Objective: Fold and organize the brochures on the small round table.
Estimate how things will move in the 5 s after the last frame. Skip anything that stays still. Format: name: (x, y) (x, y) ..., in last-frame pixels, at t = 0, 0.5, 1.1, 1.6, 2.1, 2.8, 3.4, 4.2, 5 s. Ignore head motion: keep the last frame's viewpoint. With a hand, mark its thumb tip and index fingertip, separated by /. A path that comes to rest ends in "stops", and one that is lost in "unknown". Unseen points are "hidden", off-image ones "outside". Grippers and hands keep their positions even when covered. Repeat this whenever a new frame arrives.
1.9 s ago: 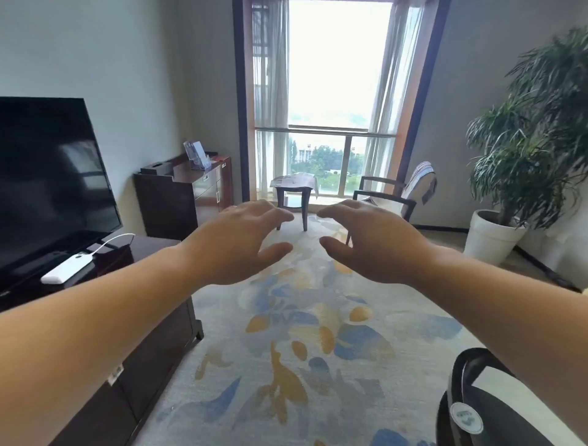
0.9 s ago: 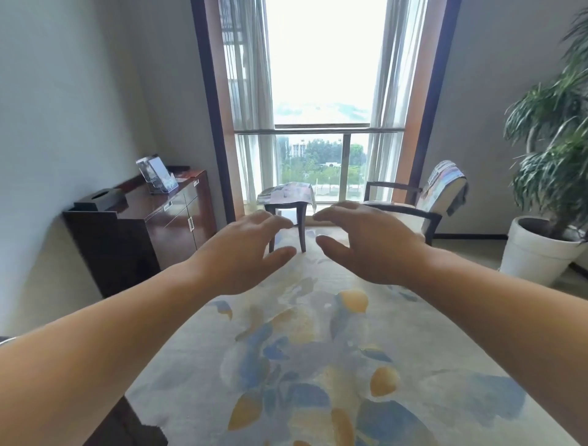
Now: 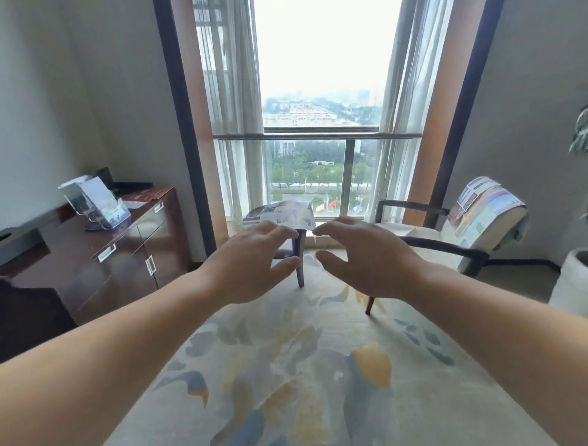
red and white brochure: (283, 219) (283, 219) (283, 219) (283, 219) (283, 219) (283, 219) (283, 219) (284, 208) (284, 185)
left hand: (298, 256)/(298, 231) (313, 191)/(310, 182) (287, 172)/(286, 166) (288, 172)/(287, 169) (291, 180)/(289, 179) (299, 197)/(299, 196) (305, 212)/(304, 210) (306, 206)/(305, 210) (278, 172)/(282, 173)
right hand: (316, 249)/(309, 229) (321, 184)/(318, 175) (297, 166)/(296, 162) (297, 168)/(296, 166) (301, 178)/(300, 178) (305, 197)/(306, 199) (308, 210)/(311, 212) (305, 210)/(307, 212) (289, 178)/(289, 190)

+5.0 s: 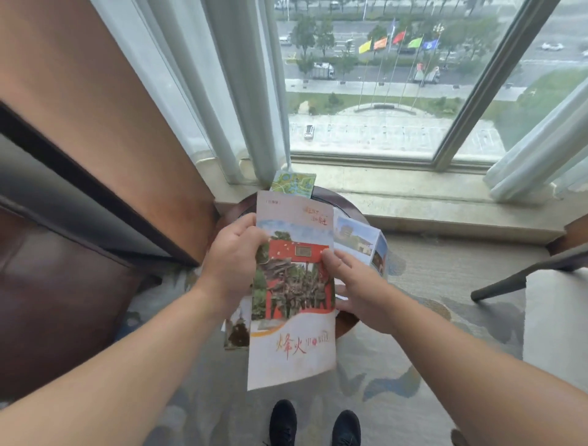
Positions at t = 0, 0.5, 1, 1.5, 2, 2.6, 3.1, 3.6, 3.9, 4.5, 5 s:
red and white brochure: (293, 290) (263, 279) (263, 273) (263, 266) (263, 288) (200, 286) (226, 284) (228, 282) (225, 278) stops
teal brochure with horse statue cover: (356, 244) (356, 244) (356, 244) (356, 244) (356, 244) (356, 244) (356, 244) (356, 244) (356, 244) (307, 255) (302, 256)
left hand: (266, 235)/(283, 234) (219, 228)/(222, 242) (237, 228)/(240, 222) (236, 223)/(236, 214) (227, 261)/(239, 252) (173, 271)/(182, 261) (202, 269)/(207, 264) (221, 253)/(215, 247) (276, 241)/(271, 228) (364, 261)/(358, 246) (367, 272)/(354, 252)
right hand: (320, 247)/(318, 253) (290, 241)/(275, 230) (282, 226)/(270, 210) (288, 232)/(272, 224) (279, 251)/(275, 239) (240, 265)/(243, 263) (265, 257)/(263, 257) (280, 250)/(277, 250) (312, 243)/(308, 243) (386, 271)/(382, 269) (390, 280)/(386, 278)

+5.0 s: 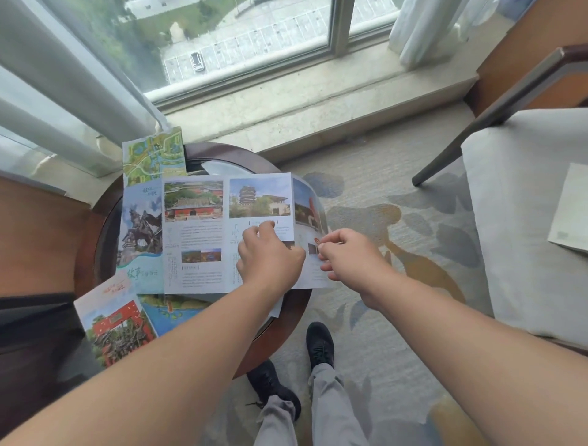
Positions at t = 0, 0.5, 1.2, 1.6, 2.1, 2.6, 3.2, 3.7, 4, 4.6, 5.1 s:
teal brochure with horse statue cover: (223, 235) (221, 236) (220, 235) (220, 237) (218, 233) (222, 237) (217, 190) (59, 209) (77, 197) (103, 184) (124, 170)
left hand: (292, 243)/(268, 221) (310, 240)/(265, 207) (313, 257)/(286, 212) (292, 245)/(269, 222) (289, 244)/(267, 225) (288, 241)/(268, 221) (100, 189)/(152, 181) unknown
right hand: (322, 245)/(316, 244) (322, 243)/(316, 241) (331, 252)/(326, 251) (326, 254)/(320, 251) (334, 247)/(329, 249) (333, 264)/(328, 265) (248, 180)/(276, 184) outside/(60, 171) outside/(26, 124) (25, 100)/(14, 91) unknown

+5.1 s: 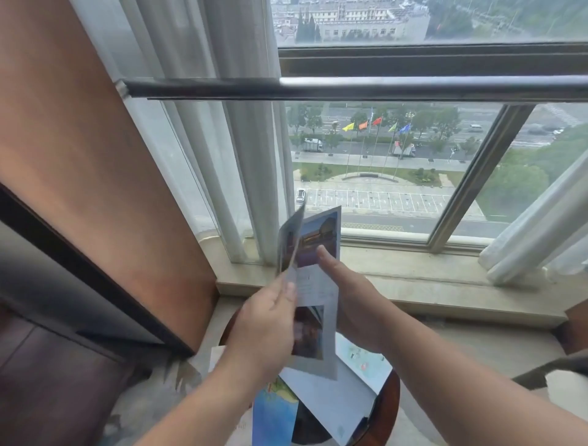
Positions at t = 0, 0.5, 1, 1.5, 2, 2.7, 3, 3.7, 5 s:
teal brochure with horse statue cover: (311, 290) (324, 276) (321, 269) (306, 282) (306, 260) (317, 235) (319, 241) (322, 253) (236, 388)
left hand: (292, 275)/(319, 267) (257, 237)/(250, 204) (261, 221)/(252, 229) (292, 195)/(291, 201) (275, 199)/(255, 183) (248, 181)/(258, 209) (256, 204)/(264, 207) (290, 216)/(284, 204) (221, 385)/(212, 364)
right hand: (309, 255)/(292, 268) (346, 259)/(331, 262) (376, 239)/(364, 239) (302, 237)/(285, 240) (345, 236)/(331, 228) (378, 210)/(363, 199) (384, 217)/(371, 213) (344, 219)/(330, 216) (243, 384)/(252, 362)

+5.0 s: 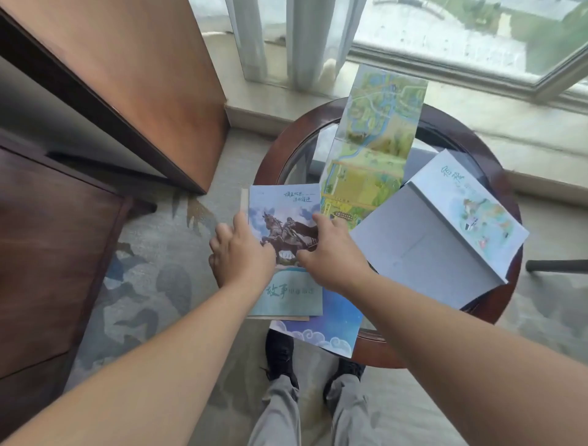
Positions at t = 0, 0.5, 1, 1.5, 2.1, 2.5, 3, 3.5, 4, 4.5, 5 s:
teal brochure with horse statue cover: (285, 250) (281, 251) (281, 254) (281, 254) (281, 254) (281, 254) (281, 254) (281, 254) (281, 254) (273, 257) (330, 217)
white brochure with pastel illustration: (441, 235) (441, 235) (441, 235) (441, 230) (511, 226) (447, 258) (450, 249) stops
left hand: (262, 244)/(245, 214) (279, 251)/(263, 213) (343, 239)/(334, 201) (456, 268)/(440, 231) (471, 227)/(484, 210) (433, 249)/(422, 211) (471, 261)/(463, 223) (466, 325)/(446, 276) (286, 238)/(271, 211) (246, 245)/(236, 234) (289, 206)/(297, 177)
right hand: (299, 248)/(309, 220) (294, 282)/(301, 241) (418, 251)/(427, 216) (494, 262)/(493, 260) (497, 273)/(504, 263) (460, 289)/(475, 233) (460, 264)/(479, 205) (455, 269)/(480, 204) (343, 245)/(344, 221) (287, 241)/(295, 249) (356, 206)/(360, 194)

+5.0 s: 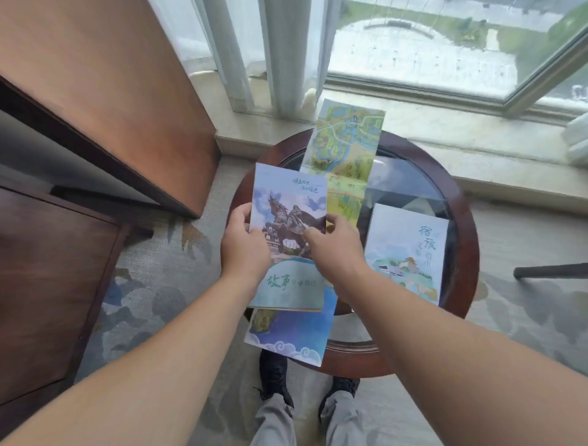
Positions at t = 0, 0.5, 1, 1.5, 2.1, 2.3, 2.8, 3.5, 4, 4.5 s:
teal brochure with horse statue cover: (288, 237) (412, 266) (410, 268) (409, 260) stops
green and blue illustrated map: (340, 202) (340, 202) (340, 202) (340, 202) (340, 202) (320, 226) (321, 210) (307, 239) (305, 238) (296, 235)
left hand: (253, 229)/(260, 203) (377, 249)/(373, 231) (432, 247)/(415, 211) (415, 317)/(401, 276) (282, 257)/(270, 226) (283, 253)/(279, 228) (273, 205)/(283, 199) (316, 241)/(307, 207) (306, 253)/(287, 215) (318, 239)/(307, 205)
right hand: (311, 227)/(318, 215) (424, 272)/(431, 256) (428, 264)/(427, 211) (418, 264)/(423, 214) (318, 285)/(326, 222) (333, 259)/(324, 223) (335, 221)/(338, 228) (329, 256)/(332, 201) (321, 257)/(331, 201) (333, 238)/(326, 197)

